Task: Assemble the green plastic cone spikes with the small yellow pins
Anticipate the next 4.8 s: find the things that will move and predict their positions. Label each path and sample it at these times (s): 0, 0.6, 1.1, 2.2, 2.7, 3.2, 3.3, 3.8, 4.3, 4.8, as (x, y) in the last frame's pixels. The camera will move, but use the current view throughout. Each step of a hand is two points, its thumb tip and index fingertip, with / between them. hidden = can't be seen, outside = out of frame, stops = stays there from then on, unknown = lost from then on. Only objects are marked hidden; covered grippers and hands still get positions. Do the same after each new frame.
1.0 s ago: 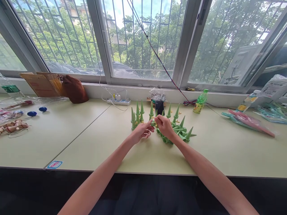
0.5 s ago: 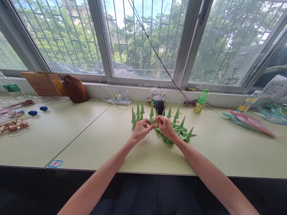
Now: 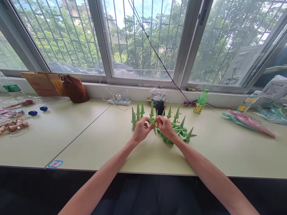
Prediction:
left hand: (156, 125)/(151, 122) (149, 117)/(154, 131) (150, 119)/(156, 131) (156, 125)/(152, 128) (154, 121)/(154, 122) (152, 119)/(154, 135) (152, 119)/(155, 135) (155, 123)/(154, 130) (157, 125)/(153, 123) (152, 118)/(152, 127)

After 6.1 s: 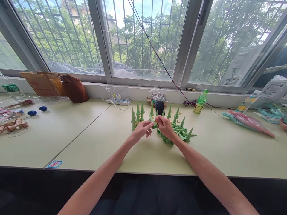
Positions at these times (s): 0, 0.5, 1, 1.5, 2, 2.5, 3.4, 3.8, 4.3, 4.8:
left hand: (156, 123)/(153, 128) (154, 125)/(156, 122) (151, 118)/(154, 132) (154, 122)/(153, 129) (157, 125)/(153, 125) (158, 127)/(153, 122) (151, 118)/(155, 128) (156, 125)/(152, 129) (157, 125)/(155, 124) (152, 119)/(153, 132)

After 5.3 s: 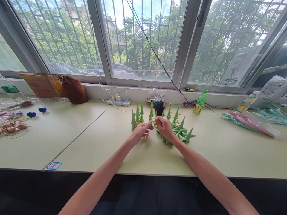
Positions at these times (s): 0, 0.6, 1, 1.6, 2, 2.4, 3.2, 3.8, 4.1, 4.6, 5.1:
left hand: (153, 123)/(153, 129) (156, 127)/(150, 124) (158, 127)/(152, 124) (148, 117)/(152, 129) (151, 119)/(155, 130) (155, 123)/(153, 128) (155, 124)/(153, 122) (152, 119)/(156, 131) (154, 122)/(155, 129) (157, 128)/(152, 129) (157, 127)/(156, 123)

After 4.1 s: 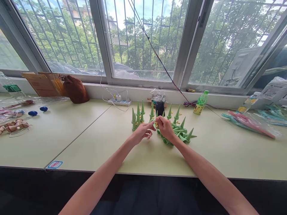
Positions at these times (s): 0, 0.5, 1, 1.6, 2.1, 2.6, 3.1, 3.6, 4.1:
left hand: (155, 122)/(156, 129) (158, 129)/(153, 129) (158, 127)/(156, 123) (152, 119)/(156, 131) (156, 124)/(154, 129) (156, 129)/(157, 126) (157, 126)/(155, 130) (155, 122)/(156, 129) (158, 128)/(154, 130)

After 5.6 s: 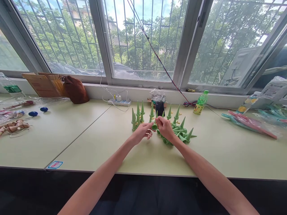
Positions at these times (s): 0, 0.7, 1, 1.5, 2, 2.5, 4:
left hand: (155, 122)/(155, 129) (158, 129)/(156, 127) (153, 121)/(153, 124) (154, 122)/(157, 132) (157, 128)/(154, 131) (155, 128)/(156, 126) (157, 131)/(153, 133)

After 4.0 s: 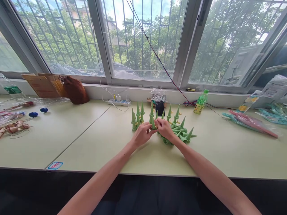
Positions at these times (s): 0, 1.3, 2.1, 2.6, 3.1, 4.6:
left hand: (157, 131)/(153, 133) (156, 126)/(154, 133) (155, 126)/(153, 124) (154, 122)/(156, 128) (158, 128)/(154, 129) (154, 125)/(153, 130)
right hand: (155, 121)/(159, 126) (157, 118)/(160, 125) (156, 117)/(159, 125) (155, 119)/(159, 126) (155, 120)/(158, 126) (150, 127)/(156, 129)

